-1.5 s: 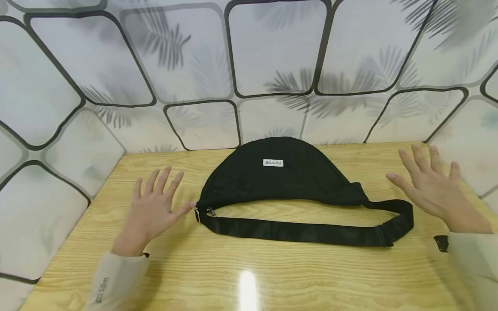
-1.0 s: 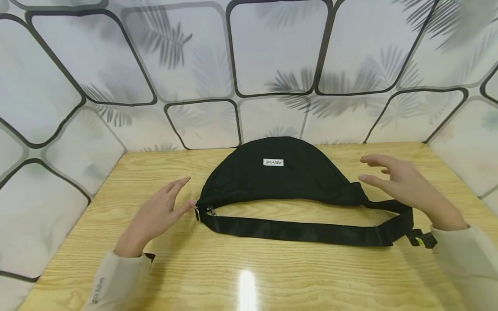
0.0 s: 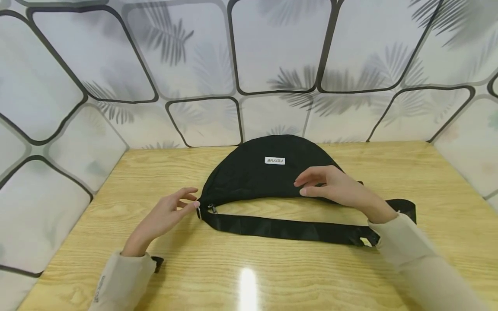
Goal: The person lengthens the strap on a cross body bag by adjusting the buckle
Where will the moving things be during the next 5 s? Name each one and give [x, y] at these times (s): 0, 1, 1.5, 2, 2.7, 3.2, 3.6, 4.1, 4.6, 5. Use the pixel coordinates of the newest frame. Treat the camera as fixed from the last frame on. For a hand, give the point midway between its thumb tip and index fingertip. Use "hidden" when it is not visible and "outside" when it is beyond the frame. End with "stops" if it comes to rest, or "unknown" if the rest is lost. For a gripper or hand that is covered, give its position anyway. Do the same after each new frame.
right hand: [298, 188] [255, 204] [241, 204] [227, 207] [226, 211] [223, 206] [223, 203] stops

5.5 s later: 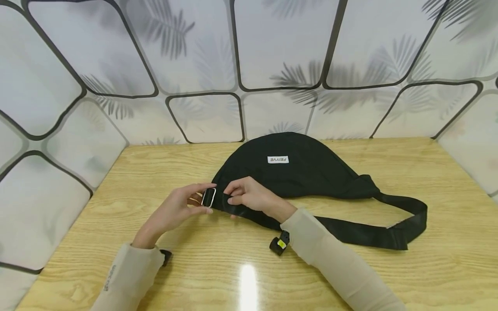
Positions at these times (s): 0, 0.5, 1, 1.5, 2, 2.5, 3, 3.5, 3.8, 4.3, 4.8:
right hand: [226, 200] [225, 200] [225, 199] [223, 199] [229, 202] [224, 201] [230, 201] [236, 203] [230, 204] [228, 201] [240, 200]

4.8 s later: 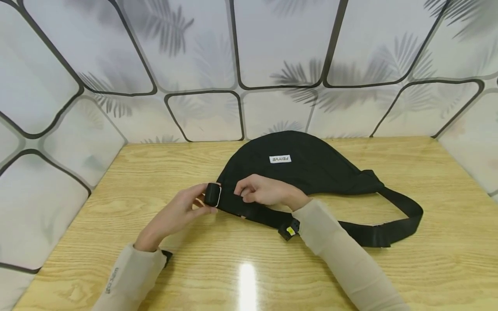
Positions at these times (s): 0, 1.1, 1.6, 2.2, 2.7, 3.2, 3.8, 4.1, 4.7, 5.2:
right hand: [240, 200] [241, 200] [229, 192] [219, 196] [213, 198] [218, 196] [237, 190] [244, 191] [262, 190] [275, 189]

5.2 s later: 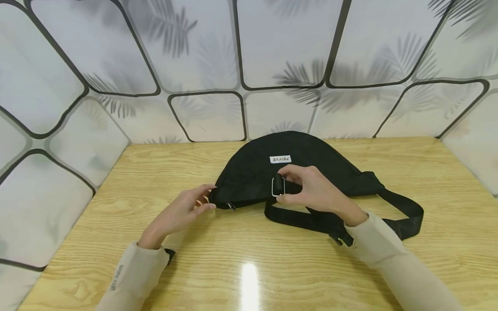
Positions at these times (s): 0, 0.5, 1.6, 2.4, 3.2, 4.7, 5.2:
left hand: [216, 196] [213, 195] [273, 185] [285, 189] [283, 185] [284, 191] [286, 191]
right hand: [277, 189] [287, 187] [285, 186] [285, 186] [293, 182] [290, 189] [289, 189]

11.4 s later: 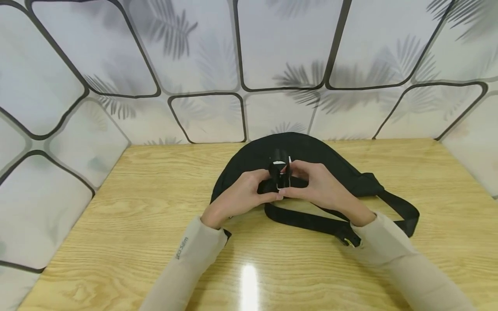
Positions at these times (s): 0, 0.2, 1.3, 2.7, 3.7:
left hand: [282, 188] [281, 188] [275, 191] [247, 194] [270, 190]
right hand: [279, 183] [282, 186] [308, 189] [317, 193] [294, 188]

